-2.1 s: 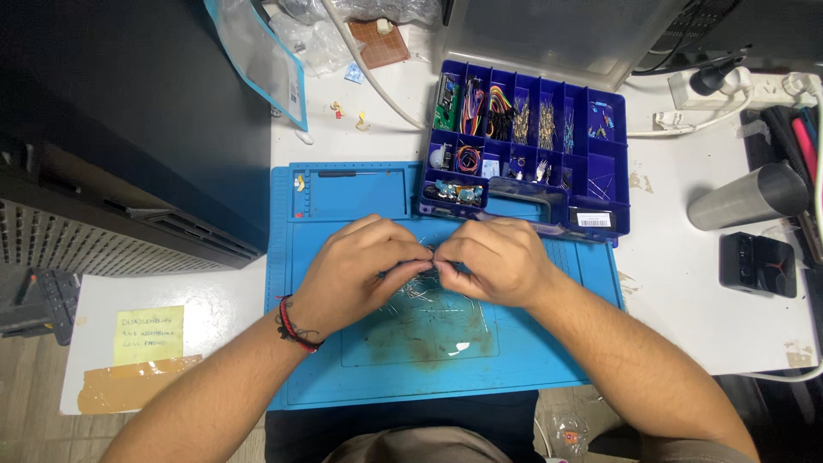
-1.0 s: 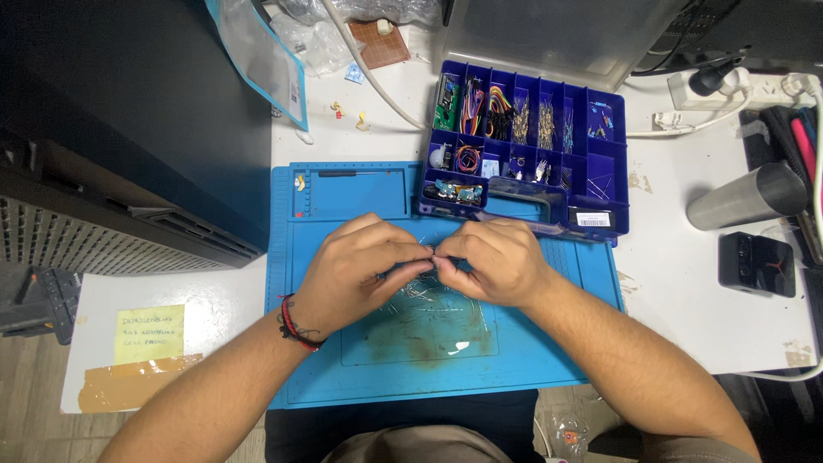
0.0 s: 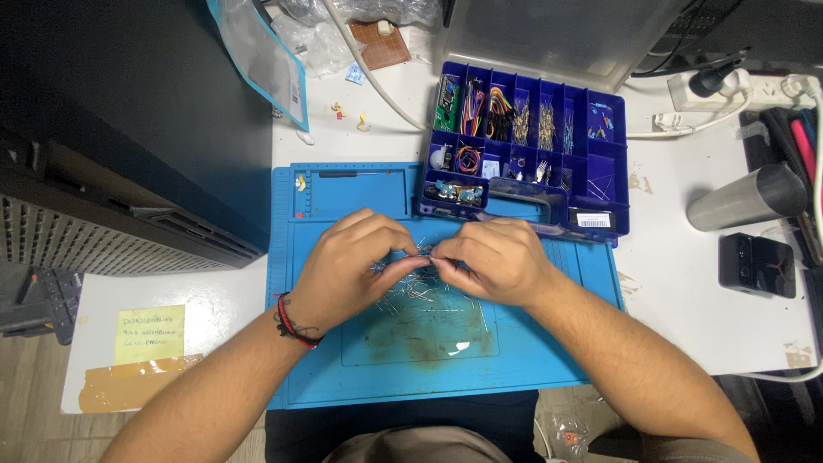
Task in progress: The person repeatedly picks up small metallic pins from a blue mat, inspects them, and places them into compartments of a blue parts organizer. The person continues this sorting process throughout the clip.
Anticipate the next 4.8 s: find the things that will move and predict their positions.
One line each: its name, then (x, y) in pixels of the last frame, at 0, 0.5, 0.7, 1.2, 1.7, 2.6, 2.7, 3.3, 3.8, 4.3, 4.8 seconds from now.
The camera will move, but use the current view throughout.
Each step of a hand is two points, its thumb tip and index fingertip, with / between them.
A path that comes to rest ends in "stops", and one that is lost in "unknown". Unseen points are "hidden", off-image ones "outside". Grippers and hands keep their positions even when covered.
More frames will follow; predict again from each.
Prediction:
small resistor with thin wire leads: (430, 257) (428, 261) (429, 261) (430, 260) (430, 260) (428, 251) (428, 250) (430, 251) (429, 251) (430, 245) (498, 183)
left hand: (421, 257)/(418, 251) (419, 260)/(416, 260) (420, 261)/(419, 259) (427, 265)/(432, 258) (420, 260)/(426, 259) (419, 255)/(427, 253) (418, 252)/(428, 253) (422, 254)/(431, 251) (422, 254)/(431, 248) (417, 249)/(422, 250) (396, 223)/(401, 222)
right hand: (433, 253)/(437, 255) (433, 257)/(431, 259) (434, 257)/(433, 257) (437, 255)/(436, 254) (435, 256)/(433, 255) (437, 246)/(435, 249) (438, 247)/(436, 247) (439, 250)/(439, 250) (436, 251)/(433, 245) (441, 243)/(441, 241) (508, 172)/(517, 180)

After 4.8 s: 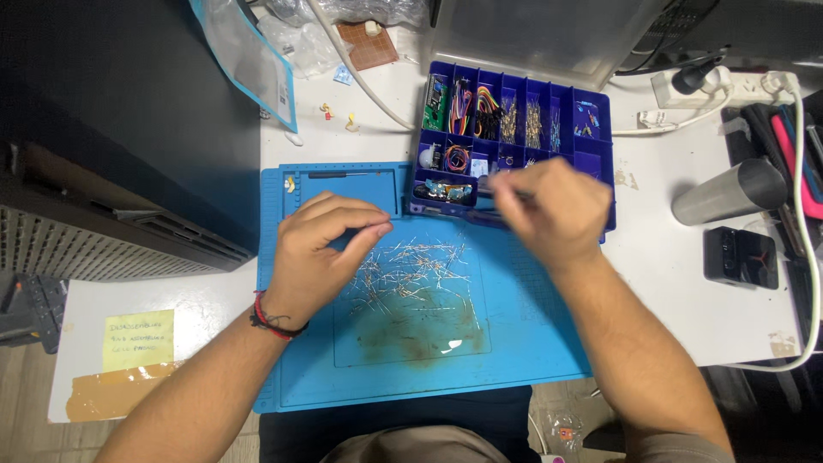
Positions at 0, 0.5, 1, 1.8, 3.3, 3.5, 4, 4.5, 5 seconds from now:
left hand: (386, 223)/(391, 222) (383, 233)/(389, 222) (339, 247)/(341, 242) (351, 256)/(356, 248) (370, 257)/(376, 257) (380, 265)/(380, 261) (385, 251)/(381, 250) (383, 244)/(379, 246) (394, 252)/(397, 235)
right hand: (496, 171)/(505, 180) (556, 124)/(562, 129) (508, 155)/(518, 150) (394, 312)/(385, 285) (402, 263)/(403, 262) (399, 259)/(399, 257) (403, 256)/(404, 245) (411, 242)/(408, 237) (412, 242)/(411, 239)

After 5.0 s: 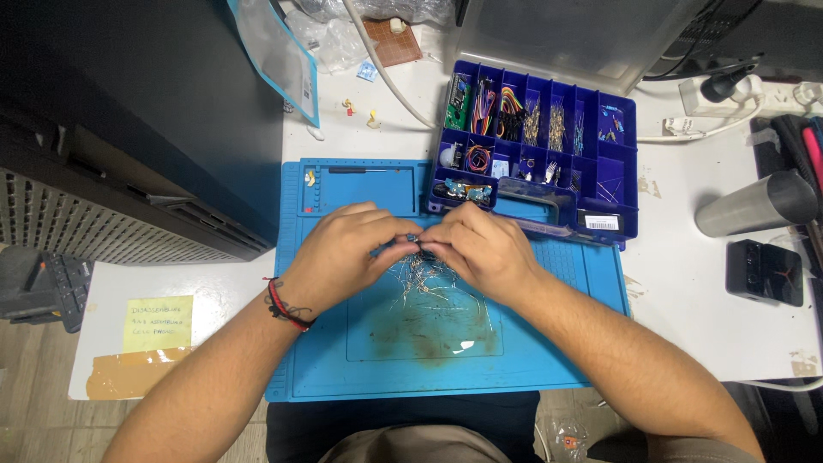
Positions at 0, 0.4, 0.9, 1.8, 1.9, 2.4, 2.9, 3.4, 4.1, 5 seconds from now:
small resistor with thin wire leads: (418, 240) (419, 229) (423, 231) (424, 239) (426, 237) (424, 244) (425, 248) (425, 244) (570, 117) hidden
left hand: (411, 249)/(416, 233) (398, 234)/(405, 225) (392, 225)/(410, 226) (412, 238)/(414, 238) (411, 237)/(412, 237) (410, 239)/(413, 241) (413, 245)/(414, 244) (416, 241)/(416, 239) (400, 227)/(410, 219) (412, 241)/(417, 237)
right hand: (430, 240)/(429, 237) (438, 230)/(441, 228) (438, 231)/(438, 230) (438, 239)/(438, 237) (439, 237)/(440, 235) (437, 242)/(437, 240) (431, 246)/(434, 245) (435, 245)/(435, 242) (579, 136)/(578, 124) (415, 268)/(432, 241)

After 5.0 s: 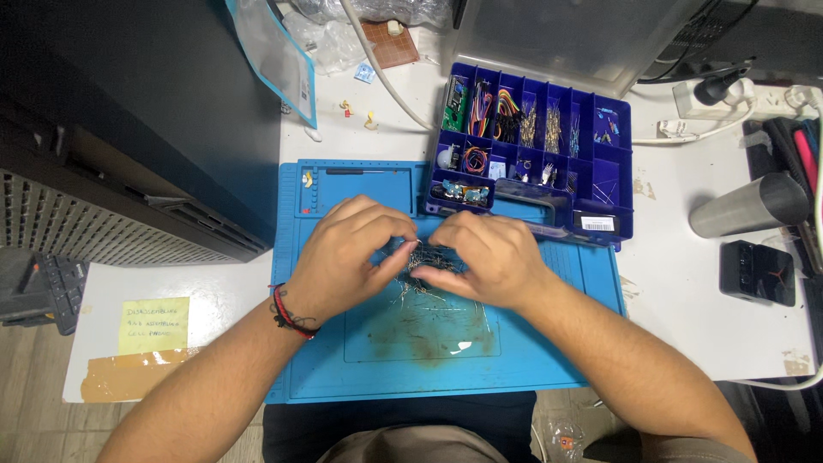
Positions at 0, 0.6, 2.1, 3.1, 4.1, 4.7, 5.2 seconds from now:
small resistor with thin wire leads: (419, 240) (425, 242) (436, 237) (439, 247) (437, 242) (438, 246) (436, 239)
left hand: (411, 242)/(415, 237) (420, 244)/(419, 243) (427, 240)/(433, 236) (428, 245)/(431, 241) (426, 246)/(432, 248) (420, 244)/(430, 245) (419, 243)/(430, 239)
right hand: (414, 268)/(431, 241) (419, 256)/(431, 245) (442, 235)/(445, 232) (444, 245)/(445, 244) (444, 242)/(442, 244) (444, 246)/(443, 248) (444, 237)/(445, 239)

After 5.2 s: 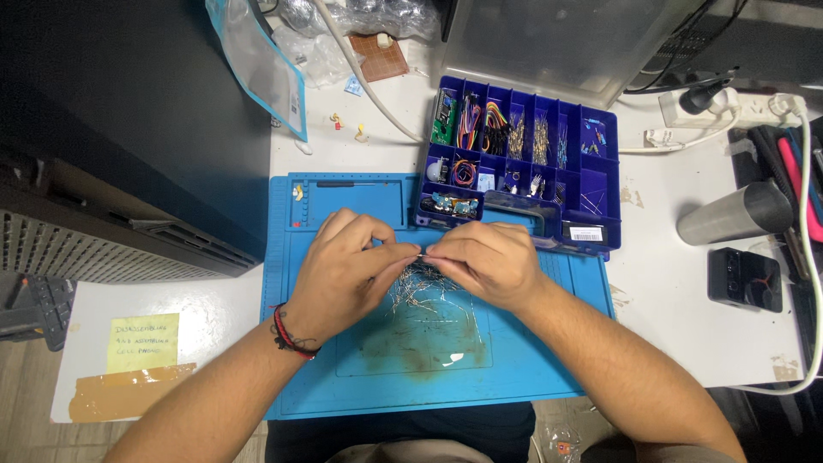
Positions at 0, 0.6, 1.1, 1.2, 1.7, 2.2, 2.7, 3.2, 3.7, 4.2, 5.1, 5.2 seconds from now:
small resistor with thin wire leads: (422, 253) (422, 259) (420, 264) (419, 261) (547, 124) hidden hidden hidden hidden hidden hidden hidden
left hand: (405, 257)/(416, 254) (412, 262)/(417, 249) (404, 258)/(407, 260) (403, 258)/(408, 256) (394, 247)/(398, 240) (392, 245)/(396, 241) (384, 268)/(393, 262) (384, 265)/(394, 268) (389, 263)/(406, 254) (399, 280)/(402, 272) (416, 266)/(422, 262) (418, 266)/(422, 263)
right hand: (429, 251)/(430, 253) (429, 254)/(429, 257) (427, 260)/(427, 262) (429, 259)/(429, 263) (556, 126)/(553, 127) (545, 141)/(546, 114) (473, 210)/(464, 197) (451, 234)/(442, 229) (437, 256)/(428, 252) (440, 256)/(431, 250) (414, 288)/(429, 261) (416, 278)/(427, 260)

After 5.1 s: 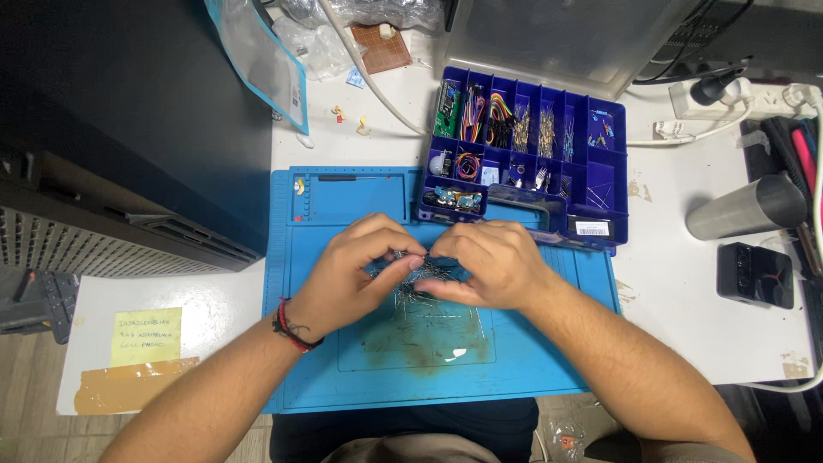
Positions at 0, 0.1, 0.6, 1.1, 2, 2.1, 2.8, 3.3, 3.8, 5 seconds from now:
right hand: (416, 283)/(432, 255) (418, 272)/(430, 254) (429, 252)/(431, 250) (423, 257)/(435, 257) (428, 257)/(431, 256) (426, 260)/(433, 258) (428, 255)/(434, 259) (424, 270)/(437, 254) (426, 257)/(426, 248) (424, 257)/(424, 248)

